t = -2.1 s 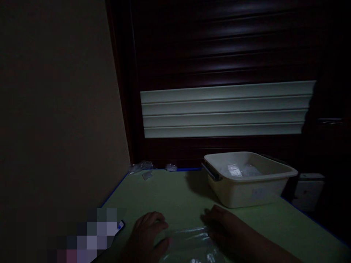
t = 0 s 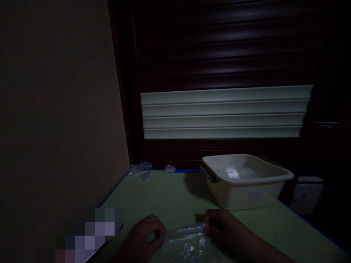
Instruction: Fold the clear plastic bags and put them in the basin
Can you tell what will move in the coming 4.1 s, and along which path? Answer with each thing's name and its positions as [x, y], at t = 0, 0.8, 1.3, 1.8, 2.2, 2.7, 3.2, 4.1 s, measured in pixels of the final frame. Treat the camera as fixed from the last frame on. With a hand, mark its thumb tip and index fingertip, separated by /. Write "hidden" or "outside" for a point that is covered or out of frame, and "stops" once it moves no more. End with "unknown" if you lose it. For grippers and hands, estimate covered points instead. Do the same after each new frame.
clear plastic bag: [188, 244] [188, 246] [177, 248] [180, 249] [186, 247] [186, 245] stops
left hand: [162, 236]/[164, 241] [166, 237]/[166, 252] [168, 243]/[167, 253] unknown
right hand: [206, 229]/[206, 232] [215, 240]/[195, 225] [197, 262]/[181, 241] outside/[184, 245] [206, 241]/[199, 243] [207, 233]/[202, 233] [199, 225]/[204, 223] [208, 247]/[203, 236]

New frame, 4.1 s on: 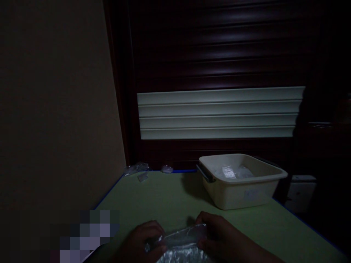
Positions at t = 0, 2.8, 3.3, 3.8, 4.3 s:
clear plastic bag: [182, 245] hidden [175, 228] [176, 230] [178, 233]

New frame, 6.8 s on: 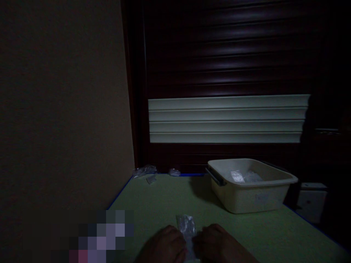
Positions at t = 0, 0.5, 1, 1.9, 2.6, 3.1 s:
clear plastic bag: [188, 237] [189, 235] [192, 242] [185, 247] [186, 252] [189, 252]
left hand: [180, 252]/[186, 254] [172, 252]/[186, 249] [178, 248]/[184, 251] [169, 251]/[183, 248] [175, 251]/[181, 250] [192, 256]/[186, 245]
right hand: [195, 251]/[195, 255] [202, 245]/[192, 247] [195, 249]/[192, 250] outside/[186, 251] [197, 260]/[187, 244] [194, 256]/[190, 252]

